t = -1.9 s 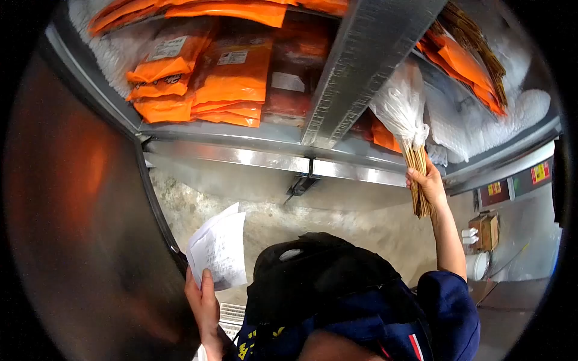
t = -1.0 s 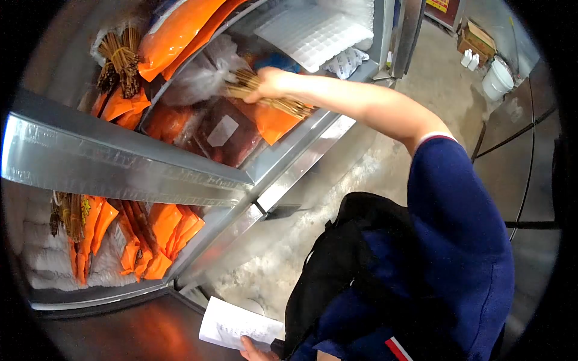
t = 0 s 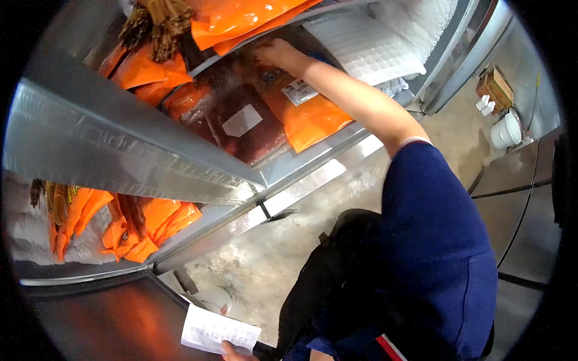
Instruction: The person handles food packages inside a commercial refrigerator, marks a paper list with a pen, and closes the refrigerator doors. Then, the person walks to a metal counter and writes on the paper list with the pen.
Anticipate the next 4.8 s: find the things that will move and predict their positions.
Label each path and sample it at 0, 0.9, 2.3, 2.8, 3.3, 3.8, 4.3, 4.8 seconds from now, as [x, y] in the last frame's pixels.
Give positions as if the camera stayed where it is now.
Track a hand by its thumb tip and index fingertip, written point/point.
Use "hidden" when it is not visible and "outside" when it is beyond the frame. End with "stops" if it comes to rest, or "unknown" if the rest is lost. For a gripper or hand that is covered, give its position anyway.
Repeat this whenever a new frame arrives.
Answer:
handwritten paper list: [219, 331] [217, 312] [236, 288] [235, 290] [223, 290] [220, 294] [220, 294] [219, 282]
black pen: hidden hidden hidden hidden [290, 286] [279, 293] [276, 302] [290, 298]
left hand: [226, 342]/[226, 339] [227, 321]/[224, 314] [249, 306]/[246, 293] [246, 308]/[248, 292] [233, 304]/[236, 288] [228, 308]/[234, 289] [231, 308]/[236, 290] [239, 298]/[245, 284]
right hand: [248, 50]/[247, 44] [314, 114]/[310, 109] [263, 277]/[255, 275] [249, 268]/[227, 256] [276, 290]/[264, 281] [276, 298]/[268, 300] [275, 304]/[264, 309] [275, 308]/[262, 305]

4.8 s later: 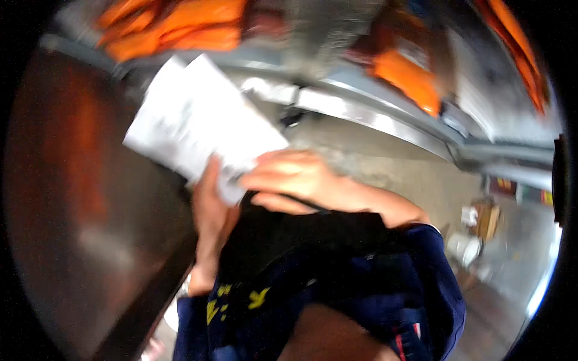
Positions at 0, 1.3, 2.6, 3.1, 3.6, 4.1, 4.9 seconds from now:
black pen: [294, 199] [286, 199] [305, 186] [291, 188] [289, 190] [288, 186] [293, 182]
left hand: [211, 160]/[227, 149] [208, 165]/[219, 151] [212, 156]/[226, 141] [209, 153]/[227, 137] [210, 155]/[230, 139] stops
right hand: [260, 200]/[253, 184] [263, 204]/[252, 198] [269, 186]/[268, 182] [258, 184]/[256, 181] [259, 184]/[257, 182] [259, 180]/[257, 178] [262, 173]/[260, 171]

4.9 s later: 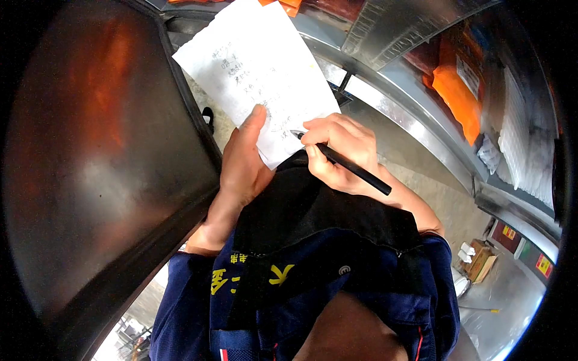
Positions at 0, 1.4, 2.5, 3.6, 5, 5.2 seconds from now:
right hand: [312, 144]/[313, 141] [312, 149]/[314, 145] [314, 149]/[315, 146] [320, 144]/[322, 141] [326, 150]/[329, 144] [322, 145]/[324, 140]

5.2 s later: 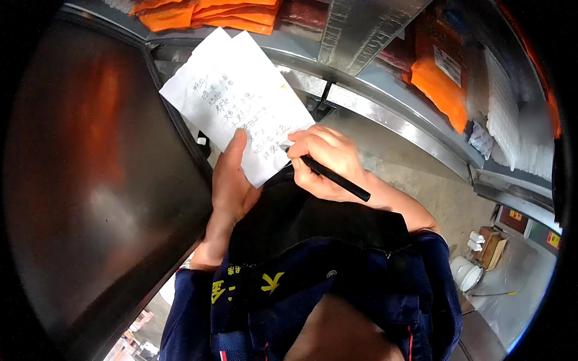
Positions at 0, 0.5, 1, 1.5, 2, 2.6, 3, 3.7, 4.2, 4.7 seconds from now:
black pen: [327, 173] [326, 171] [335, 168] [328, 174] [346, 174] [336, 168] [338, 168] [336, 180] [327, 182] [331, 180]
right hand: [300, 158]/[300, 153] [298, 159]/[300, 156] [306, 151]/[308, 148] [306, 162]/[307, 155] [316, 155]/[319, 150] [306, 150]/[308, 149] [308, 151]/[310, 148] [302, 166]/[300, 164] [302, 174]/[296, 166] [307, 170]/[307, 167]

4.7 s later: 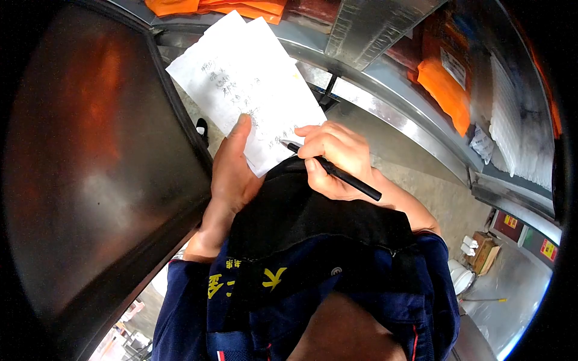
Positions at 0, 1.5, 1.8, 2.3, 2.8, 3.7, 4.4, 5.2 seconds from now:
handwritten paper list: [247, 88] [245, 89] [235, 92] [234, 92] [226, 97] [179, 128] [186, 187] [79, 248]
black pen: [332, 170] [329, 170] [367, 153] [356, 143] [356, 148] [280, 167] [342, 263] [345, 263]
left hand: [241, 116]/[267, 107] [240, 118]/[264, 112] [231, 115]/[251, 104] [232, 115]/[248, 103] [224, 121]/[238, 114] [174, 158]/[184, 148] [173, 222]/[173, 202] [95, 274]/[89, 257]
right hand: [308, 159]/[309, 156] [311, 160]/[314, 154] [347, 144]/[346, 129] [337, 134]/[343, 124] [332, 141]/[338, 127] [272, 148]/[266, 128] [331, 253]/[328, 240] [332, 259]/[326, 249]

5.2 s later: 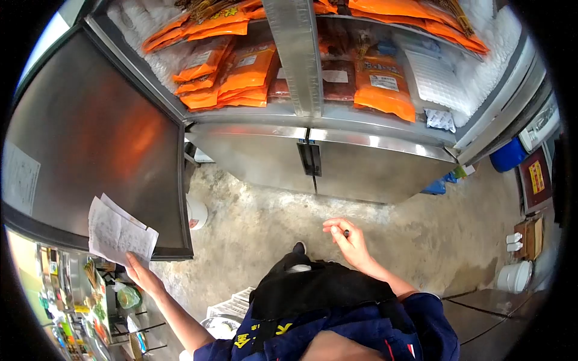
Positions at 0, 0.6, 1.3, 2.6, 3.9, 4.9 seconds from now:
handwritten paper list: [120, 232] [138, 225] [215, 212] [254, 139] [283, 99] [279, 89]
black pen: [347, 234] [278, 221] [268, 217] [356, 234] [402, 224] hidden
stainless steel refrigerator door: [99, 153] [99, 153] [99, 153] [132, 121] [167, 103] [169, 108]
left hand: [127, 255]/[124, 249] [143, 249]/[143, 242] [199, 224]/[201, 213] [244, 164]/[245, 156] [277, 114]/[283, 112] [280, 103]/[276, 101]
right hand: [332, 229]/[326, 226] [264, 219]/[262, 216] [257, 217]/[256, 210] [345, 228]/[341, 224] [394, 216]/[388, 214] [378, 102]/[378, 101]

